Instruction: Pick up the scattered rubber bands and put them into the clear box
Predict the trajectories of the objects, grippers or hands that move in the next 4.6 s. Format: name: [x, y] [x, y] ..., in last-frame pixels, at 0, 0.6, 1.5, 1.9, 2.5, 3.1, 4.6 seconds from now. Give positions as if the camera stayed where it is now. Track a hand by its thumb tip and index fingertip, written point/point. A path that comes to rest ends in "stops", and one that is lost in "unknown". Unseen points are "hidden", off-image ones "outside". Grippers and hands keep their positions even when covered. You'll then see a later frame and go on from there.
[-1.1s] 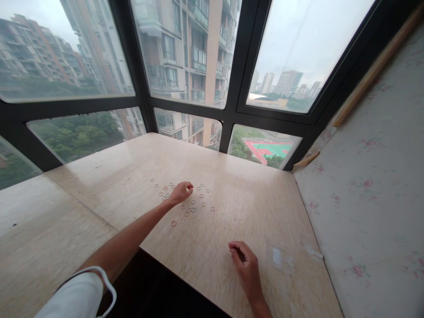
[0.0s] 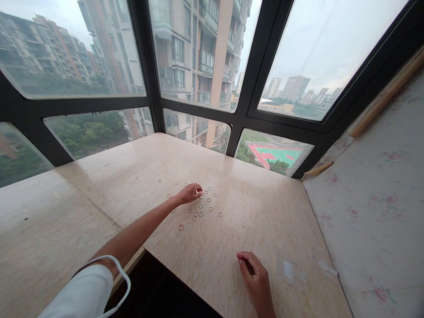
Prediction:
small dark rubber band: [197, 214] [197, 214] [197, 214] [197, 214] [194, 218] [190, 222] hidden
left hand: [201, 193]/[201, 193] [194, 202]/[194, 202] [194, 215]/[195, 210] [197, 214]/[197, 214] [197, 218]/[195, 214] [185, 226]/[188, 220] [190, 222]/[187, 227]

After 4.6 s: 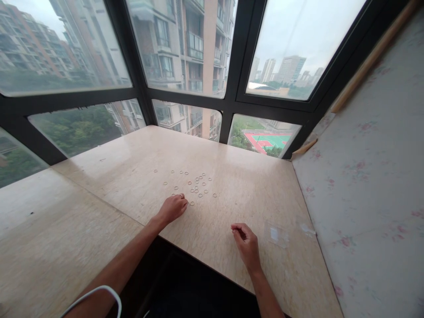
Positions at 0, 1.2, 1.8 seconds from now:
small dark rubber band: hidden [187, 202] [197, 197]
left hand: [186, 203]/[184, 208] [185, 200]/[186, 202] [197, 198]/[195, 200]

